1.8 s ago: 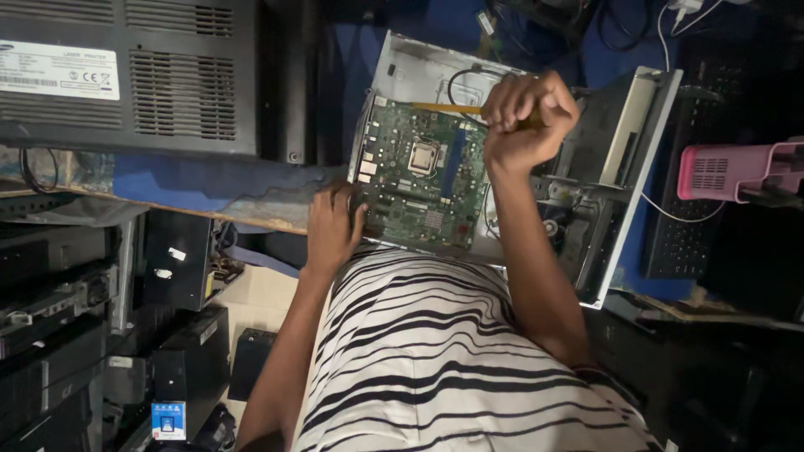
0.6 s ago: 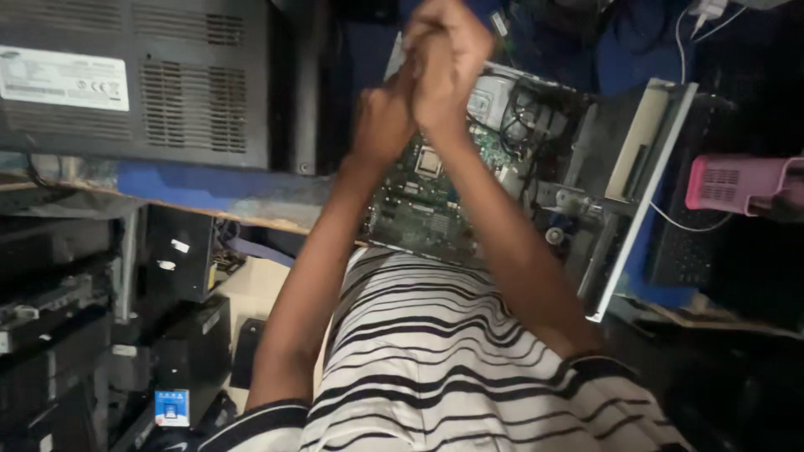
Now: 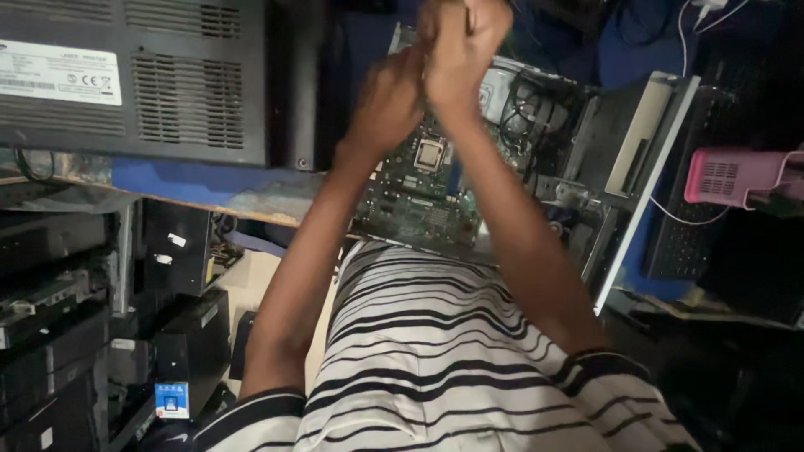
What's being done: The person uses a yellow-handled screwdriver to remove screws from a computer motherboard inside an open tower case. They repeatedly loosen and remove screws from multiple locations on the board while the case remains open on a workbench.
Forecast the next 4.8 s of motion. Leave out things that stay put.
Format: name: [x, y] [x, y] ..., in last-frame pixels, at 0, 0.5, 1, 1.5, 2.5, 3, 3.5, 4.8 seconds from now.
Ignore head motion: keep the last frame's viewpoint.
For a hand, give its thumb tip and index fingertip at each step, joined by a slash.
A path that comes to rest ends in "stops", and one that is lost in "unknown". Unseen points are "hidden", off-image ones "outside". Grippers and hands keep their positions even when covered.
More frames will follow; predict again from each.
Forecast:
yellow-handled screwdriver: [433, 53] [394, 67] [409, 52] [407, 48] [431, 39] [455, 39] [445, 49] [751, 175]
left hand: [421, 82]/[428, 41] [415, 95]/[405, 81] [418, 74]/[411, 47] [415, 80]/[410, 60] [421, 75]/[425, 56] [428, 80]/[434, 50] [428, 81]/[435, 55] outside
right hand: outside/[442, 32] [397, 24]/[381, 32] [421, 8]/[405, 23] [420, 5]/[413, 15] outside/[408, 6] outside outside/[440, 2] outside

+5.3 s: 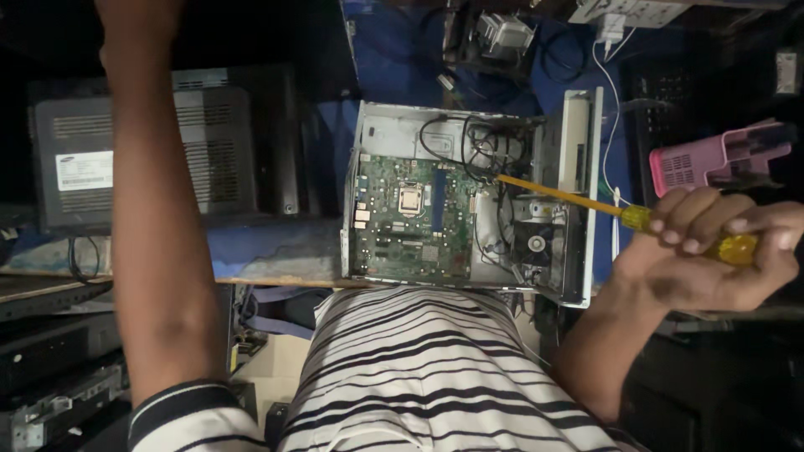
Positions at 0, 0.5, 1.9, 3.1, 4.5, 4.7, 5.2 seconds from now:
yellow-handled screwdriver: [631, 216] [560, 195] [512, 174] [493, 167] [509, 134] [512, 131] [517, 128]
right hand: [786, 233]/[736, 235] [661, 192]/[633, 209] [566, 170]/[547, 185] [527, 157]/[514, 174] [558, 94]/[543, 104] [536, 98]/[538, 110] [537, 93]/[527, 95]

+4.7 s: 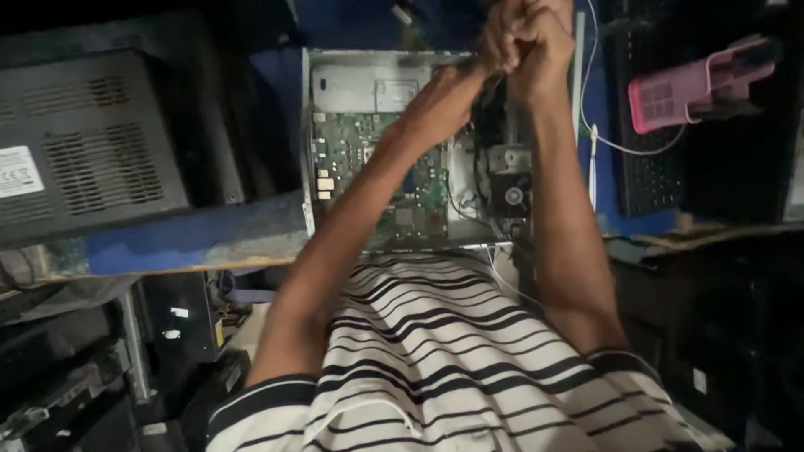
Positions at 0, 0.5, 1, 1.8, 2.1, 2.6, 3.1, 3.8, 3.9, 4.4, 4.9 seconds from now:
yellow-handled screwdriver: [492, 68] [498, 64] [490, 69] [510, 76] [506, 76] [494, 82] [498, 88] [496, 64] [496, 57] [496, 63] [486, 79]
left hand: [467, 91]/[490, 65] [470, 79]/[488, 56] [472, 95]/[482, 63] [439, 98]/[440, 108] [437, 103]/[443, 116] [427, 104]/[431, 116] [417, 102]/[417, 109] [480, 84]/[492, 67] [475, 78]/[485, 60] [469, 82]/[476, 66] [471, 85]/[479, 72]
right hand: [520, 23]/[523, 40] [521, 16]/[508, 21] [514, 33]/[502, 25] [552, 43]/[537, 45] [547, 45]/[534, 51] [528, 49]/[518, 54] [539, 57]/[526, 65] [511, 40]/[496, 40] [517, 19]/[512, 23] [561, 17]/[511, 31] [520, 13]/[506, 48]

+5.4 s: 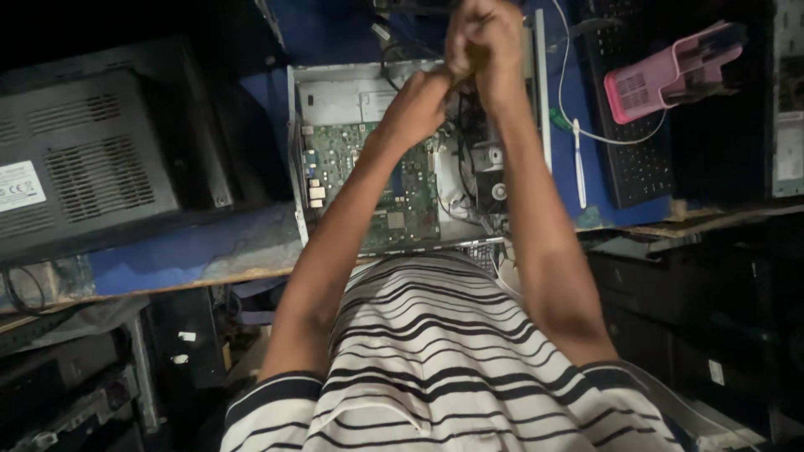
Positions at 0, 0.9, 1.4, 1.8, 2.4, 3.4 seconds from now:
yellow-handled screwdriver: [464, 75] [454, 101] [493, 115] [500, 121] [503, 128] [498, 141]
left hand: [444, 97]/[453, 83] [395, 141]/[397, 135] [416, 132]/[420, 129] [424, 122]/[427, 122] [429, 123]/[430, 122] outside
right hand: [471, 30]/[463, 47] [482, 50]/[483, 87] [532, 91]/[524, 119] [525, 113]/[527, 131] [528, 123]/[526, 134] [540, 124]/[540, 148]

